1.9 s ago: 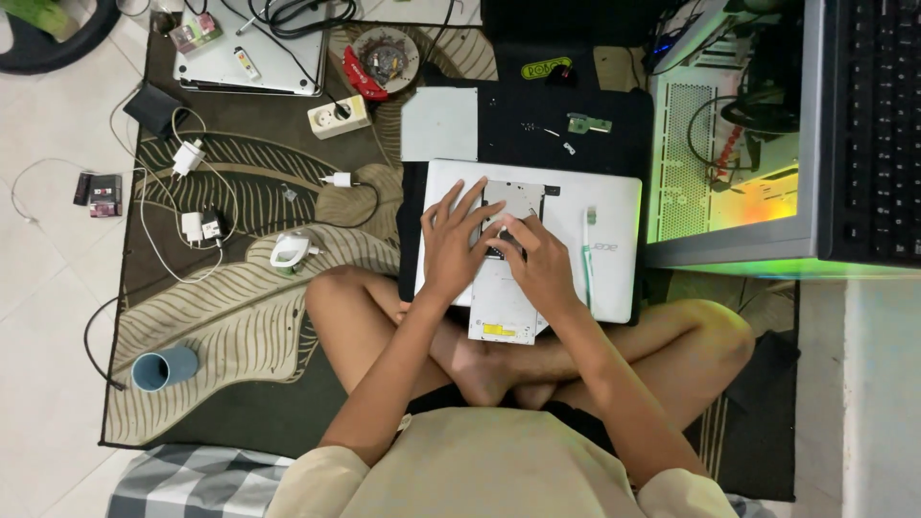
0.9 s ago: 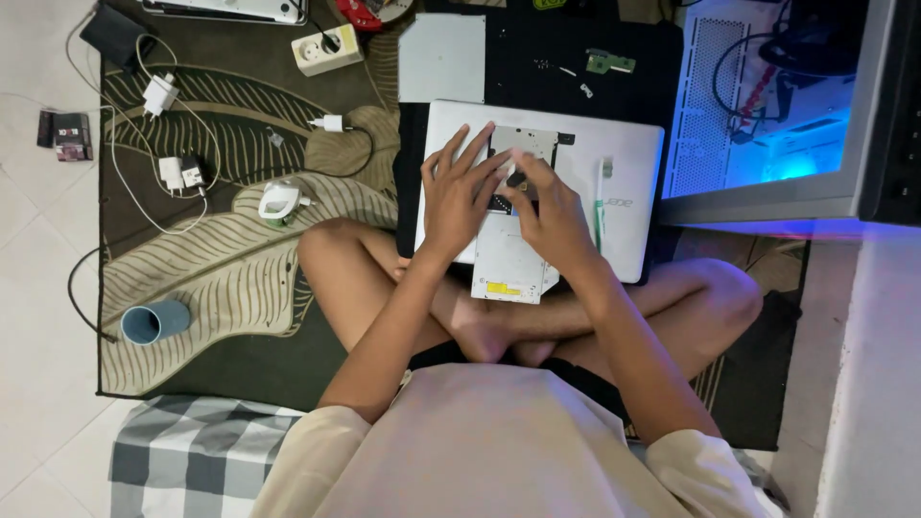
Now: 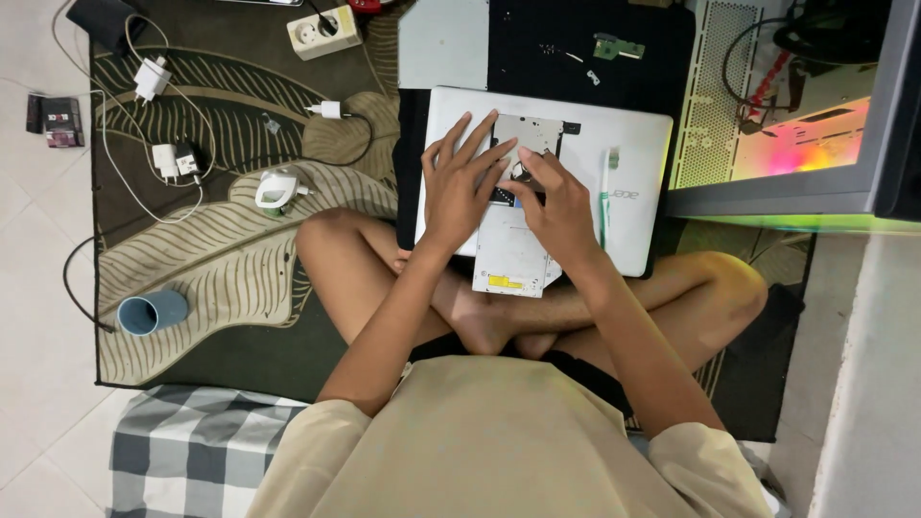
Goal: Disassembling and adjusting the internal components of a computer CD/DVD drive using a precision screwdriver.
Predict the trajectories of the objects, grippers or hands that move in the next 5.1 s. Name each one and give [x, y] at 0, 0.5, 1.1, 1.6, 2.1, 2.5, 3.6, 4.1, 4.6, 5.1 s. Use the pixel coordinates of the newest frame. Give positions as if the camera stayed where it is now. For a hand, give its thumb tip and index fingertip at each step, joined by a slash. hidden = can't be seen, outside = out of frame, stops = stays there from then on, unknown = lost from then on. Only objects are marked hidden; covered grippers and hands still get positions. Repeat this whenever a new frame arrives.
black and white precision screwdriver: [521, 167] [516, 165] [516, 168] [518, 171] [587, 67] [600, 42] [556, 151] [560, 151] [560, 146] [554, 145]
left hand: [506, 164]/[516, 145] [506, 166]/[516, 145] [504, 166]/[516, 145] [505, 165]/[518, 144] [515, 167]/[516, 141] [513, 164]/[515, 140] [502, 164]/[500, 150] [497, 160]/[497, 154] [506, 167]/[502, 166] [507, 171]/[504, 168]
right hand: [507, 185]/[525, 148] [509, 183]/[514, 146] [511, 179]/[516, 145] [516, 181]/[525, 147] [563, 72]/[577, 59] [577, 44]/[589, 36] [542, 153]/[547, 138] [544, 157]/[574, 119] [548, 158]/[608, 117] [540, 158]/[591, 115]

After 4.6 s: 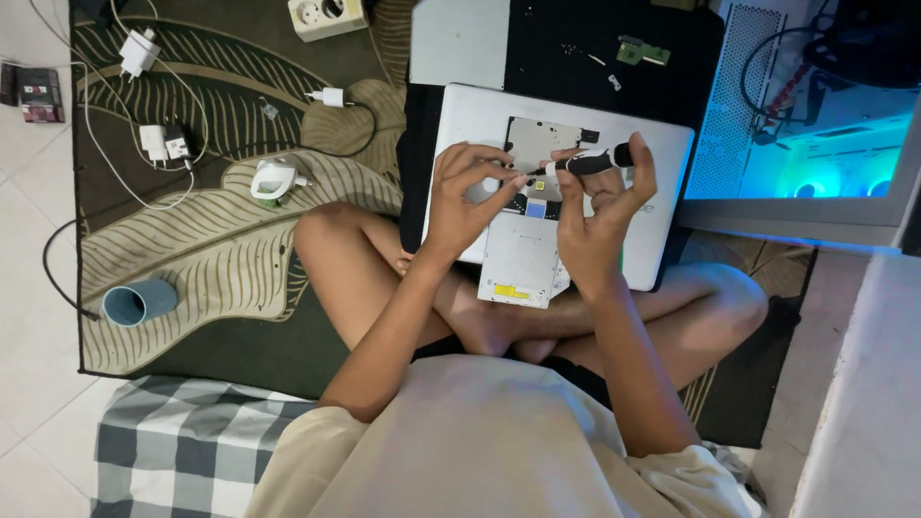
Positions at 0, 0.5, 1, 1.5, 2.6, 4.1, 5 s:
black and white precision screwdriver: [584, 163] [577, 161] [561, 160] [611, 154] [619, 122] [610, 114] [609, 113]
left hand: [522, 178]/[518, 177] [523, 181]/[520, 178] [526, 185]/[525, 180] [504, 162]/[514, 135] [542, 187]/[545, 149] stops
right hand: [570, 173]/[638, 137] [560, 172]/[621, 134] [551, 178]/[588, 132] [595, 166]/[674, 125] [607, 132]/[657, 95] [586, 131]/[628, 84] [586, 130]/[639, 84]

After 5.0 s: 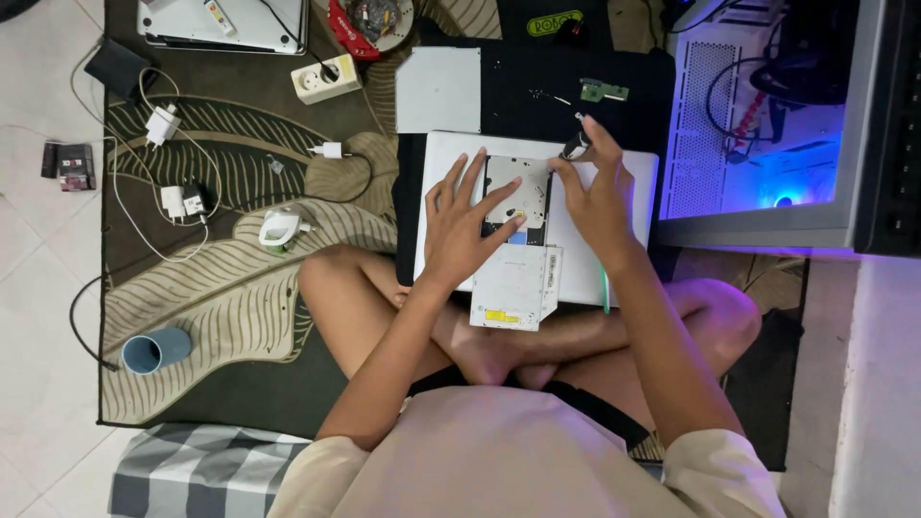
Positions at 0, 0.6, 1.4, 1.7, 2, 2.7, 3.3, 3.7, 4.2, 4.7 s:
black and white precision screwdriver: [573, 147] [576, 141] [572, 155] [571, 152] [596, 104] [587, 72] [584, 73] [599, 78] [585, 192] [570, 192]
left hand: [525, 220]/[520, 183] [525, 220]/[520, 185] [525, 220]/[520, 185] [524, 219]/[519, 184] [522, 217]/[517, 181] [517, 214]/[514, 179] [518, 213]/[513, 179] [518, 214]/[512, 179] [516, 223]/[514, 194] [507, 217]/[508, 206]
right hand: [555, 163]/[594, 120] [553, 163]/[597, 114] [560, 168]/[587, 132] [559, 165]/[592, 125] [573, 113]/[592, 87] [568, 79]/[579, 77] [564, 81]/[574, 80] [577, 90]/[587, 77] [569, 200]/[643, 174] [550, 202]/[620, 168]

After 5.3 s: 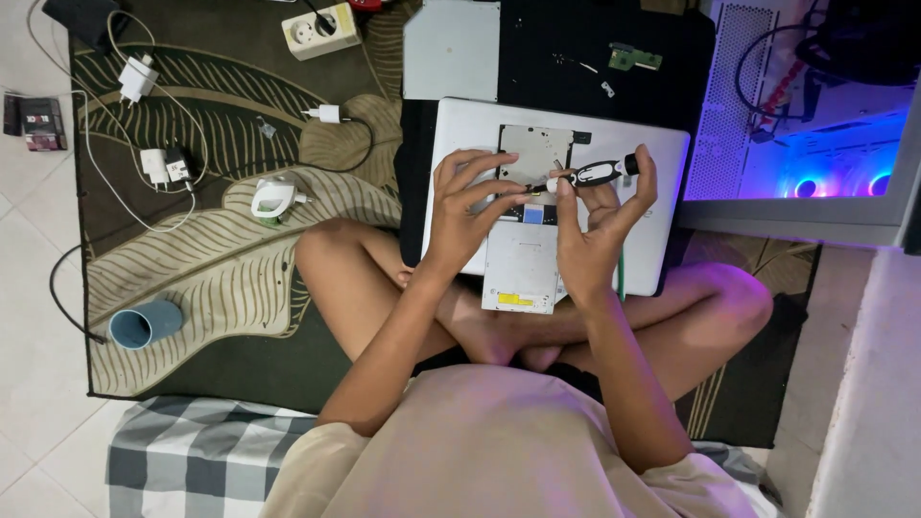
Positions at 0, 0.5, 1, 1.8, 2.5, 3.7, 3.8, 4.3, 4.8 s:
black and white precision screwdriver: [587, 174] [581, 180] [582, 181] [581, 181] [586, 179] [603, 121] [595, 116] [582, 115] [578, 112]
left hand: [525, 195]/[525, 189] [524, 196]/[524, 192] [526, 199]/[520, 192] [527, 199]/[520, 192] [527, 198]/[522, 189] [538, 196]/[543, 154] [537, 196]/[546, 161] stops
right hand: [568, 185]/[649, 148] [564, 194]/[636, 159] [570, 196]/[643, 162] [564, 192]/[636, 158] [568, 188]/[645, 156] [591, 129]/[648, 94] [585, 126]/[634, 89] [573, 127]/[606, 86] [573, 129]/[596, 86]

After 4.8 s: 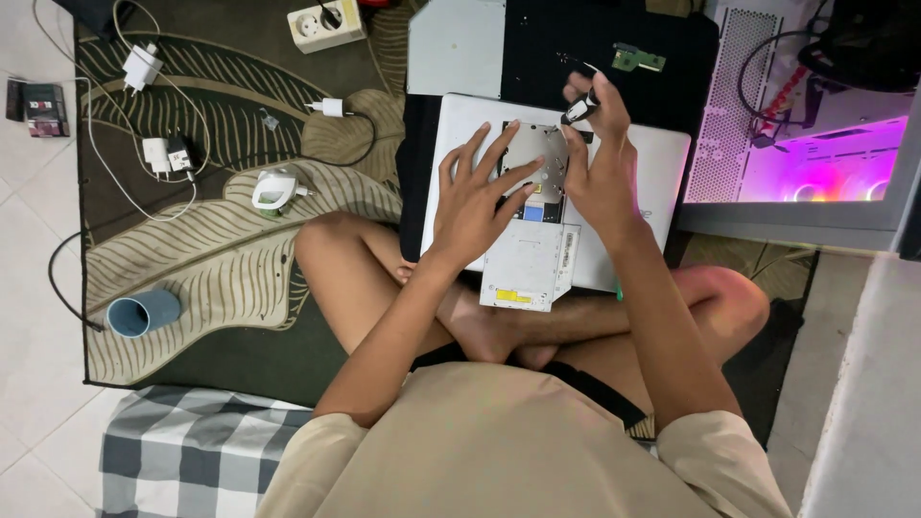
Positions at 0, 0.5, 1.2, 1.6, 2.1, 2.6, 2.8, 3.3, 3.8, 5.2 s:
black and white precision screwdriver: [578, 109] [567, 107] [568, 108] [571, 102] [573, 101] [578, 106] [571, 108] [572, 112] [563, 109] [633, 56]
right hand: [573, 126]/[597, 84] [561, 123]/[581, 80] [547, 123]/[575, 81] [548, 123]/[582, 75] [566, 119]/[581, 75] [553, 125]/[591, 82] [563, 127]/[585, 80] [544, 125]/[583, 87] [555, 129]/[570, 86] [609, 63]/[624, 50]

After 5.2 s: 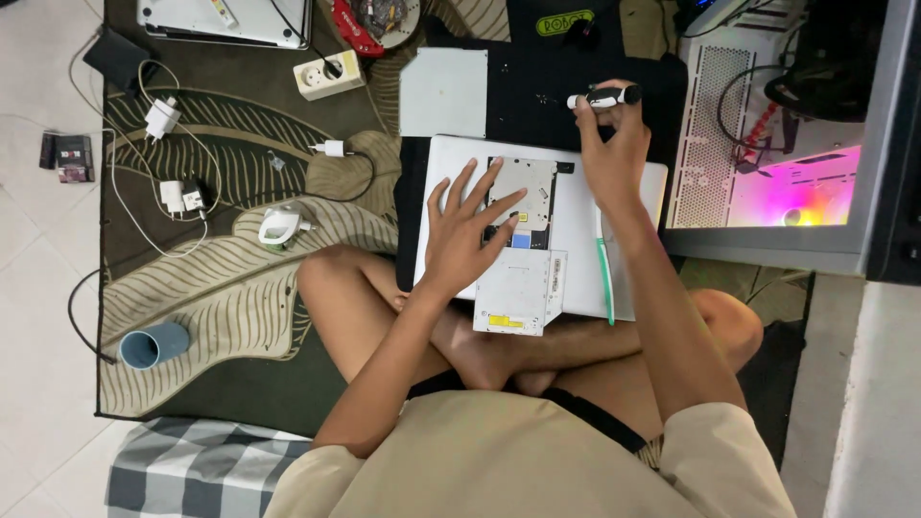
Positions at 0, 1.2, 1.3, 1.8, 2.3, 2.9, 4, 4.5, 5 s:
black and white precision screwdriver: [603, 98] [609, 103] [616, 105] [618, 104] [619, 101] [620, 102] [620, 101] [621, 100] [637, 109]
left hand: [513, 220]/[527, 192] [510, 207]/[518, 189] [506, 182]/[517, 166] [544, 122]/[549, 106] [550, 118]/[551, 116] [538, 105]/[543, 94] [548, 99]/[542, 104] [535, 86]/[536, 91] [525, 169]/[530, 151]
right hand: [581, 104]/[594, 93] [593, 103]/[603, 96] [598, 103]/[606, 97] [603, 105]/[607, 95] [604, 105]/[609, 94] [603, 105]/[608, 95] [603, 102]/[607, 95] [606, 103]/[609, 93] [632, 110]/[629, 96]

